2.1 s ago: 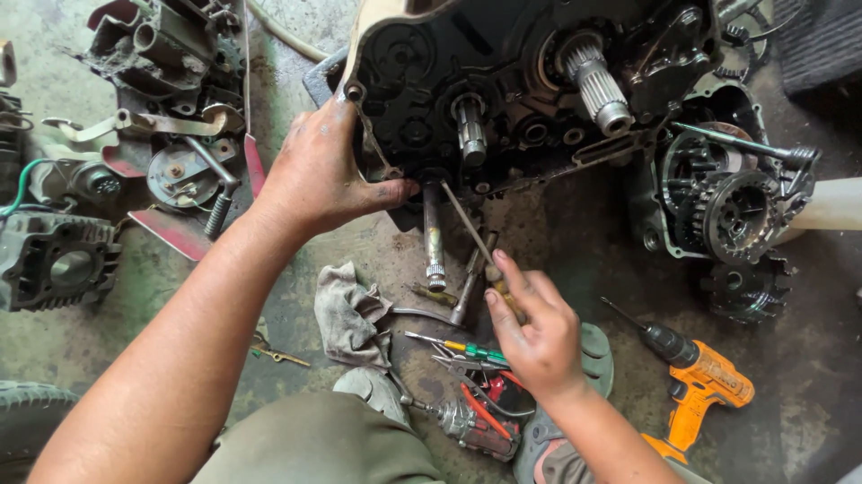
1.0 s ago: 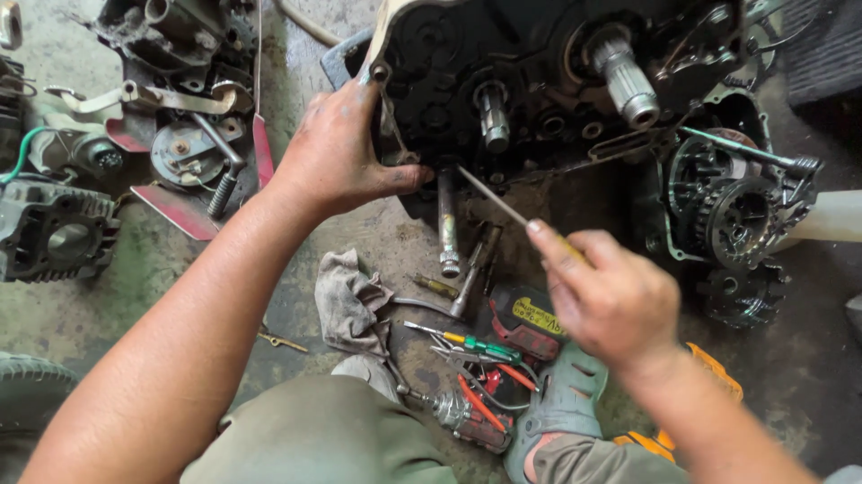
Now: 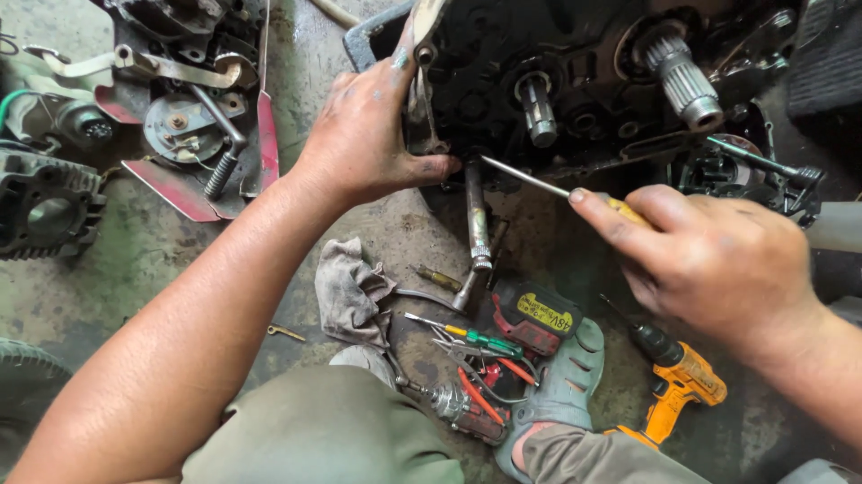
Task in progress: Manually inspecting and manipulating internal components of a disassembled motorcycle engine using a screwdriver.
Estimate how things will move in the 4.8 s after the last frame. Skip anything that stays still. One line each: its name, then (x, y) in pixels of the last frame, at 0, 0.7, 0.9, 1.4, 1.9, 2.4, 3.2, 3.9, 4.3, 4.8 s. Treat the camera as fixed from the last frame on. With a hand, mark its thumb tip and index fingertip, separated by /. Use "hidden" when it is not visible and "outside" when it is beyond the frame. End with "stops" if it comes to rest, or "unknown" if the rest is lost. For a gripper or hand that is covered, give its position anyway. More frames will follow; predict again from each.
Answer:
yellow-handled screwdriver: (576, 198) (586, 213) (577, 201) (578, 202) (575, 202) (567, 189) (557, 182) (603, 223) (591, 223) (603, 205)
left hand: (444, 168)/(417, 45) (446, 176)/(406, 9) (446, 179)/(406, 14) (449, 183)/(408, 14) (450, 187)/(409, 14) (452, 187)/(413, 19) (456, 187)/(416, 20) (454, 187)/(422, 16) (459, 187)/(429, 33) (459, 184)/(433, 59)
right hand: (621, 237)/(576, 195) (641, 268)/(595, 213) (624, 258)/(585, 204) (619, 249)/(588, 197) (608, 233)/(579, 184) (625, 242)/(568, 184) (610, 228)/(561, 166) (627, 266)/(613, 207) (637, 269)/(597, 219) (645, 242)/(608, 197)

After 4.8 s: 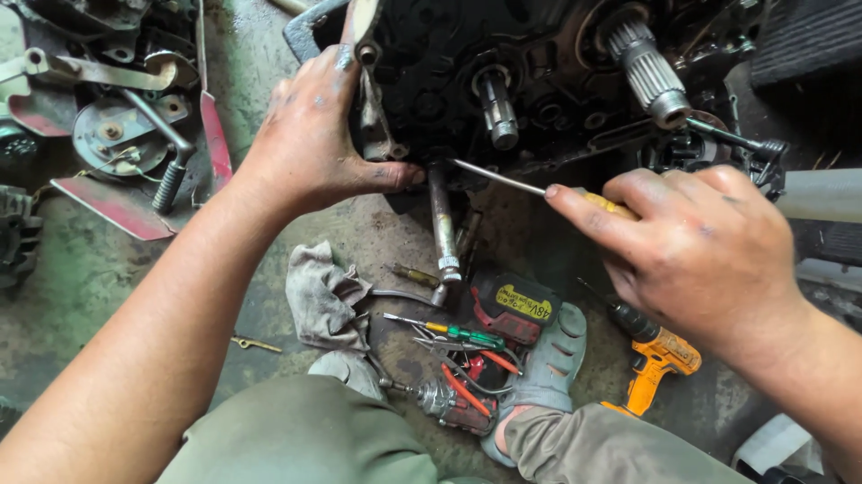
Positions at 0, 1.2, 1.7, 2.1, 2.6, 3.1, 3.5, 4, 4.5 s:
yellow-handled screwdriver: (552, 195) (512, 228) (499, 224) (499, 216) (509, 214) (505, 212) (502, 217) (506, 220) (503, 227)
left hand: (408, 180)/(363, 45) (419, 168)/(358, 24) (405, 163)/(365, 38) (402, 162)/(362, 45) (402, 172)/(360, 65) (401, 171)/(360, 54) (401, 170)/(359, 53) (396, 170)/(354, 57) (399, 172)/(353, 41)
right hand: (597, 231)/(556, 187) (520, 249)/(511, 211) (501, 242)/(495, 205) (500, 241)/(497, 203) (519, 246)/(509, 205) (522, 239)/(507, 202) (516, 244)/(503, 208) (517, 246)/(502, 209) (511, 261)/(507, 214)

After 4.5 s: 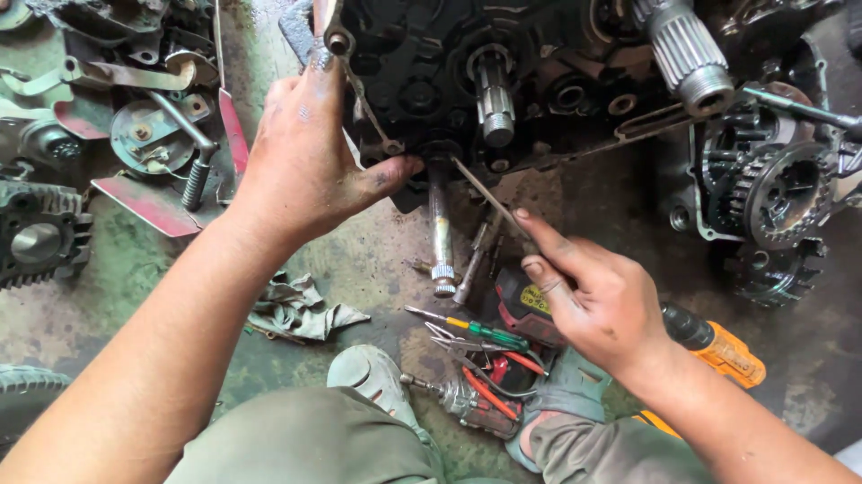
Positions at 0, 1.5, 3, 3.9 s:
yellow-handled screwdriver: (520, 231) (547, 230) (542, 251) (510, 238)
left hand: (408, 171)/(352, 32) (407, 193)/(356, 42) (408, 187)/(369, 58) (430, 167)/(391, 73)
right hand: (528, 268)/(525, 217) (621, 270)/(550, 213) (551, 293)/(546, 241) (513, 273)/(517, 220)

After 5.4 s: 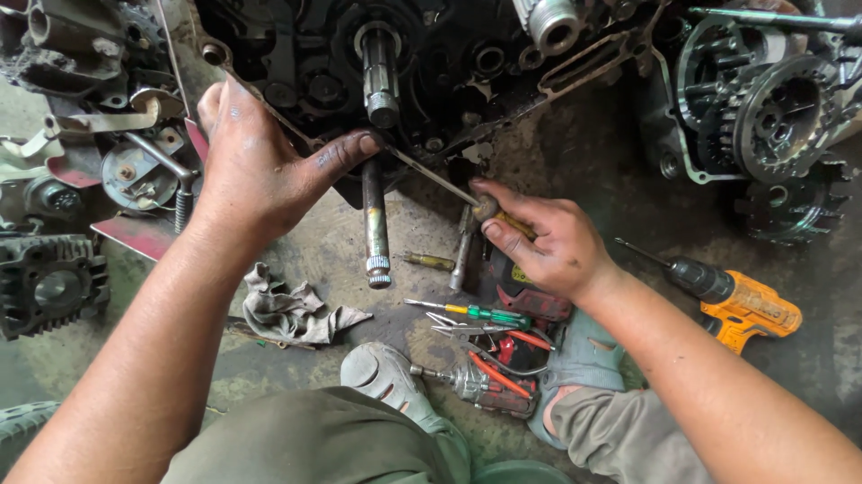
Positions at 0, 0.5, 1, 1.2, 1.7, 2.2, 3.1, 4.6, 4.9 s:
yellow-handled screwdriver: (480, 206) (487, 195) (492, 199) (492, 201) (489, 201) (488, 205) (485, 220) (400, 180) (389, 177)
left hand: (366, 152)/(305, 68) (347, 172)/(286, 87) (347, 177)/(284, 86) (348, 177)/(278, 90) (346, 179)/(281, 83) (346, 182)/(283, 84) (343, 192)/(267, 62) (511, 193)/(531, 95) (503, 179)/(511, 75)
right hand: (486, 232)/(480, 184) (498, 222)/(494, 170) (504, 226)/(494, 183) (506, 227)/(492, 187) (505, 226)/(485, 194) (507, 225)/(482, 199) (501, 250)/(497, 194) (546, 245)/(519, 201) (542, 227)/(508, 180)

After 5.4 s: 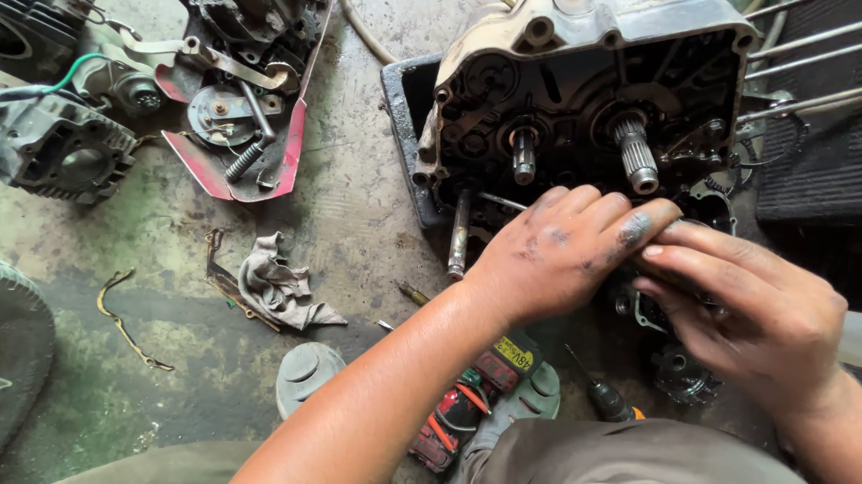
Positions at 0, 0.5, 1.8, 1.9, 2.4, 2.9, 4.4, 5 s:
yellow-handled screwdriver: (552, 218) (559, 214) (558, 207) (556, 204) (573, 227) (607, 239) (593, 243) (590, 252)
left hand: (626, 252)/(673, 202) (627, 252)/(658, 207) (446, 183)/(442, 153) (443, 180)/(433, 149) (465, 195)/(427, 146) (458, 189)/(418, 122) (470, 197)/(446, 134) (474, 198)/(449, 133)
right hand: (645, 278)/(659, 244) (636, 258)/(661, 214) (584, 254)/(594, 211) (590, 247)/(585, 205) (595, 269)/(587, 225) (634, 276)/(610, 229) (607, 273)/(601, 233) (606, 282)/(600, 238)

